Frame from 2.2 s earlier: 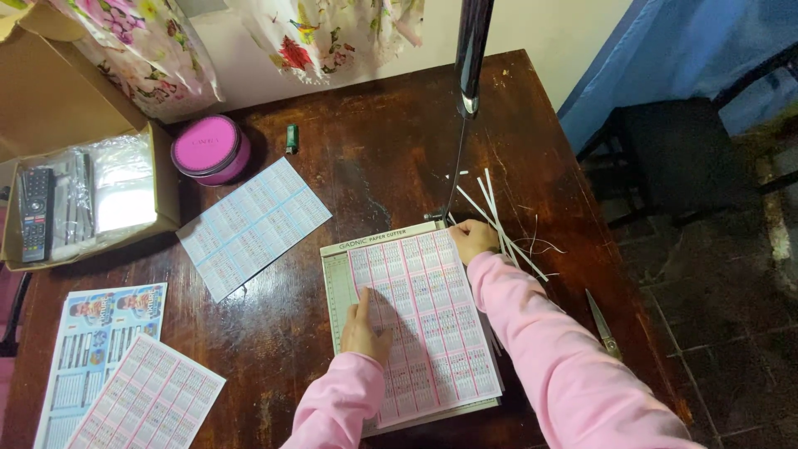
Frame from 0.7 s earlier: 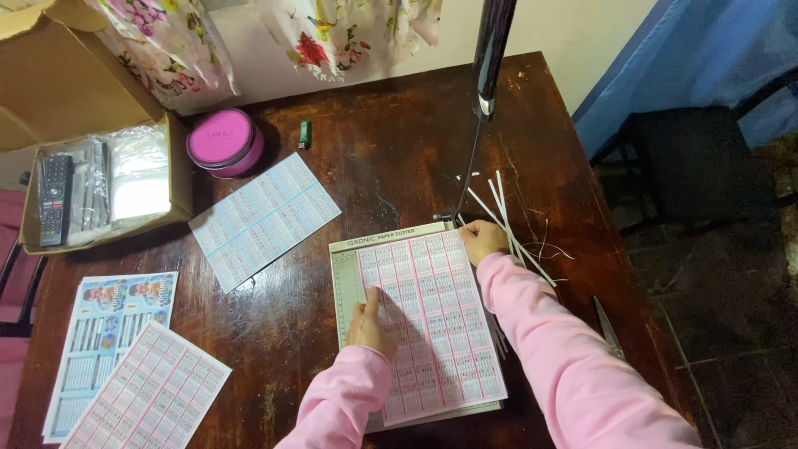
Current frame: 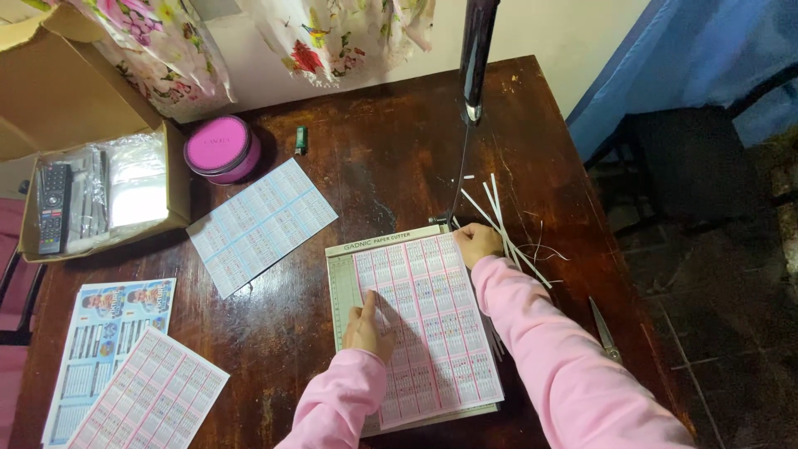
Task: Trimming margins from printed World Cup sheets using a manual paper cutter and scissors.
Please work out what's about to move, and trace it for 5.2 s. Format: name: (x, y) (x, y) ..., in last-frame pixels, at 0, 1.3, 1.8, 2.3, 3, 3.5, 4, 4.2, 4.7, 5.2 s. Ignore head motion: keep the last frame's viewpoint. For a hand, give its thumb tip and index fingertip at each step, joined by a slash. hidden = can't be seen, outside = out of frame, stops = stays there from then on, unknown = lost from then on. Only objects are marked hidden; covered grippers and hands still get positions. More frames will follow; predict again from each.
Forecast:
pink printed sheet: (425, 328) (425, 325) (423, 316) stops
left hand: (387, 338)/(367, 290) (438, 350)/(437, 286) (433, 338)/(457, 272) (413, 320)/(460, 270) (434, 341)/(458, 269) (436, 342)/(460, 271) (432, 344)/(459, 271) (453, 341)/(459, 270) (466, 341)/(454, 265) (459, 336)/(458, 256)
right hand: (456, 232)/(460, 235) (454, 232)/(459, 234) (460, 240)/(465, 241) (500, 371)/(499, 370) (502, 377)/(502, 379) (505, 374)/(500, 377) (498, 378)/(499, 379) stops

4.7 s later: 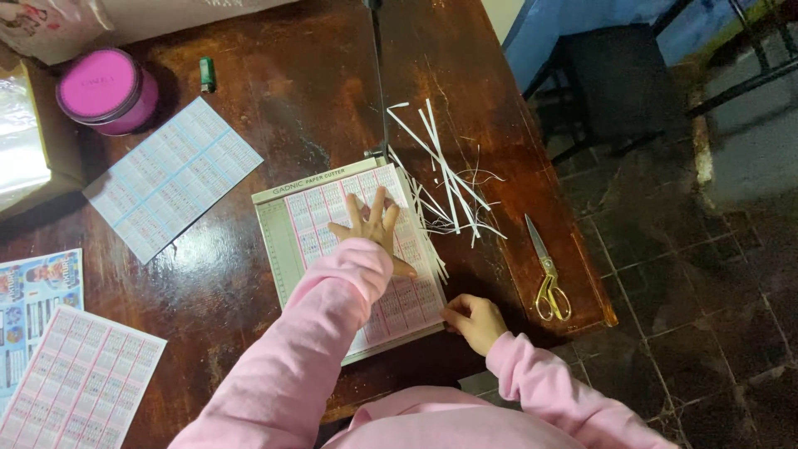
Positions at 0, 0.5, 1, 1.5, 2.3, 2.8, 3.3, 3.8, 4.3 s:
left hand: (412, 280)/(396, 208) (406, 276)/(398, 198) (404, 274)/(399, 193) (413, 277)/(398, 192) (409, 272)/(398, 195) (401, 263)/(395, 204) (401, 264)/(399, 206) (402, 271)/(398, 206) (405, 271)/(398, 206)
right hand: (445, 314)/(446, 315) (444, 316)/(445, 317) (450, 317)/(449, 318) (449, 316)/(448, 315) (421, 219)/(419, 220) (396, 177)/(400, 179) (398, 177)/(403, 181) (397, 179)/(402, 182) (413, 192)/(415, 191)

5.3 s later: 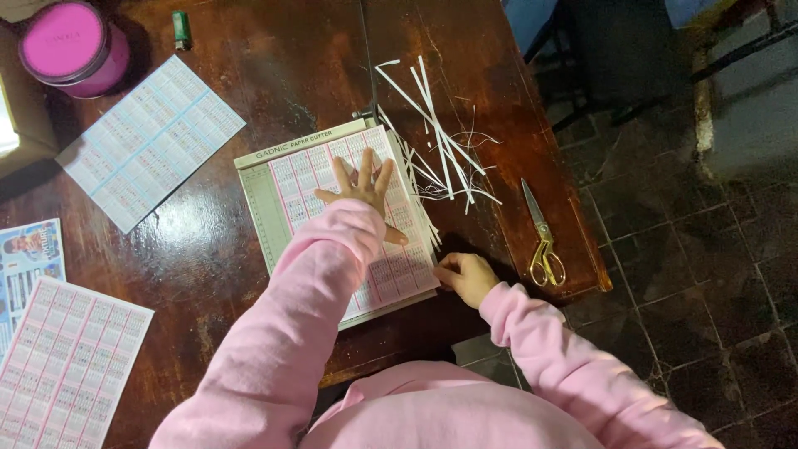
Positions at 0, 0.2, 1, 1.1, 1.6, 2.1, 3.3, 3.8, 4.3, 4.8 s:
pink printed sheet: (354, 224) (354, 223) (353, 226) (354, 226) (356, 226) (356, 226) (363, 232) (379, 238) (362, 233) (352, 237)
black paper cutter blade arm: (365, 25) (365, 25) (365, 25) (365, 25) (365, 25) (365, 25) (365, 25) (396, 130) (440, 226) (426, 233)
left hand: (406, 249)/(390, 161) (404, 248)/(391, 163) (406, 250)/(390, 164) (407, 250)/(390, 165) (404, 251)/(392, 162) (407, 249)/(392, 161) (397, 233)/(389, 159) (387, 200)/(392, 163) (375, 217)/(389, 160) (375, 215)/(385, 164)
right hand: (436, 272)/(438, 275) (436, 271)/(438, 274) (437, 281)/(439, 278) (437, 281)/(439, 277) (437, 281)/(441, 277) (438, 281)/(440, 276) outside (443, 135)/(435, 76) (471, 346)/(479, 274) (450, 348)/(459, 274)

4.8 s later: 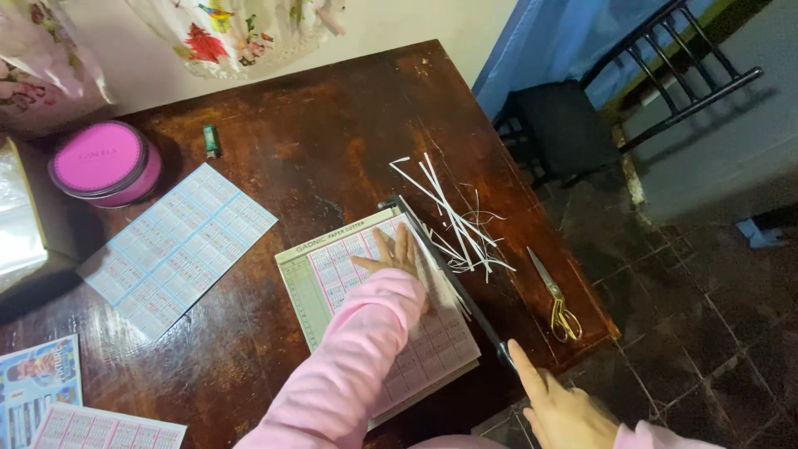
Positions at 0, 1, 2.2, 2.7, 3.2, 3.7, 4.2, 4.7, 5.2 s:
pink printed sheet: (391, 312) (398, 300) (392, 301) (387, 303) (390, 307) (392, 310) (397, 309) (405, 309) (433, 312)
black paper cutter blade arm: (468, 299) (467, 305) (457, 306) (462, 300) (448, 214) (426, 79) stops
left hand: (410, 287)/(414, 238) (431, 301)/(417, 225) (412, 293)/(409, 231) (358, 270)/(383, 235) (418, 279)/(409, 228) (380, 286)/(393, 245) (395, 305)/(361, 262) (415, 341)/(348, 326) (351, 329)/(338, 301)
right hand: (525, 414)/(519, 336) (520, 422)/(519, 354) (511, 419)/(503, 359) (541, 422)/(511, 349) unknown

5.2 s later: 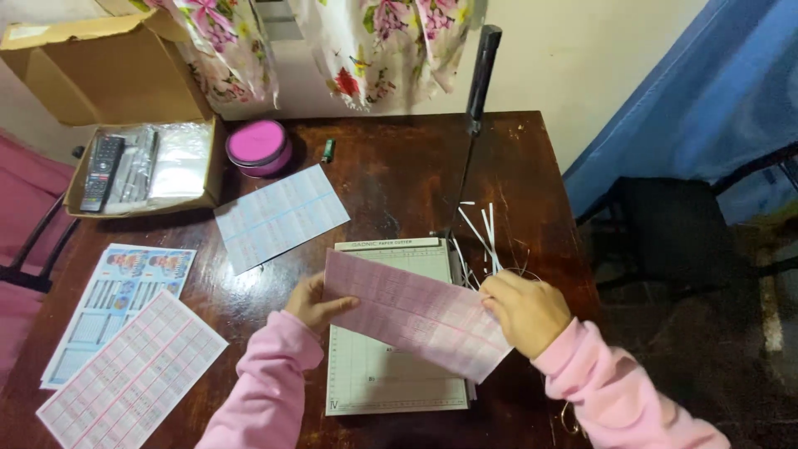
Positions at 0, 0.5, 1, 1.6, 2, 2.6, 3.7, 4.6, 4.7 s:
pink printed sheet: (418, 312) (374, 316) (385, 313) (387, 308) (388, 308) (389, 308) (390, 305) stops
left hand: (355, 303)/(355, 281) (313, 327)/(312, 315) (335, 316)/(326, 303) (339, 307)/(326, 293) (338, 309)/(322, 291) (338, 309)/(319, 284) (339, 308)/(319, 278) (336, 307)/(314, 279) (338, 306)/(312, 276)
right hand: (483, 303)/(488, 299) (464, 297)/(466, 292) (447, 285)/(457, 276) (452, 266)/(455, 268) (452, 268)/(455, 269) (452, 256)/(454, 258) stops

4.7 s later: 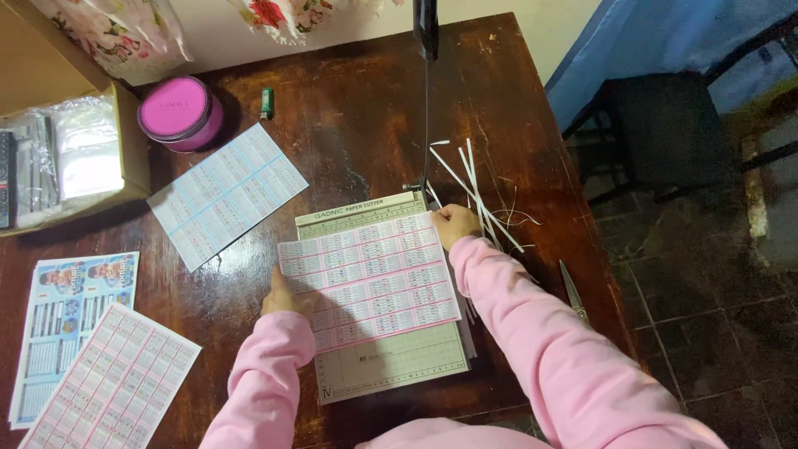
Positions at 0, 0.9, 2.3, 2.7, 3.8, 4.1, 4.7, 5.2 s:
pink printed sheet: (369, 282) (371, 281) (369, 275) (368, 279) (352, 274) stops
black paper cutter blade arm: (428, 71) (428, 71) (428, 71) (431, 97) (453, 297) (455, 300) stops
left hand: (315, 297)/(280, 268) (370, 320)/(359, 257) (418, 255)/(425, 223) (406, 275)/(423, 223) (419, 302)/(414, 221) (426, 309)/(413, 221) (425, 309)/(414, 222) (431, 295)/(415, 221)
right hand: (432, 214)/(437, 218) (433, 223)/(441, 211) (429, 203)/(444, 173) outside (480, 427)/(493, 349) (481, 425)/(494, 357) (478, 426)/(489, 360) (476, 427)/(486, 361)

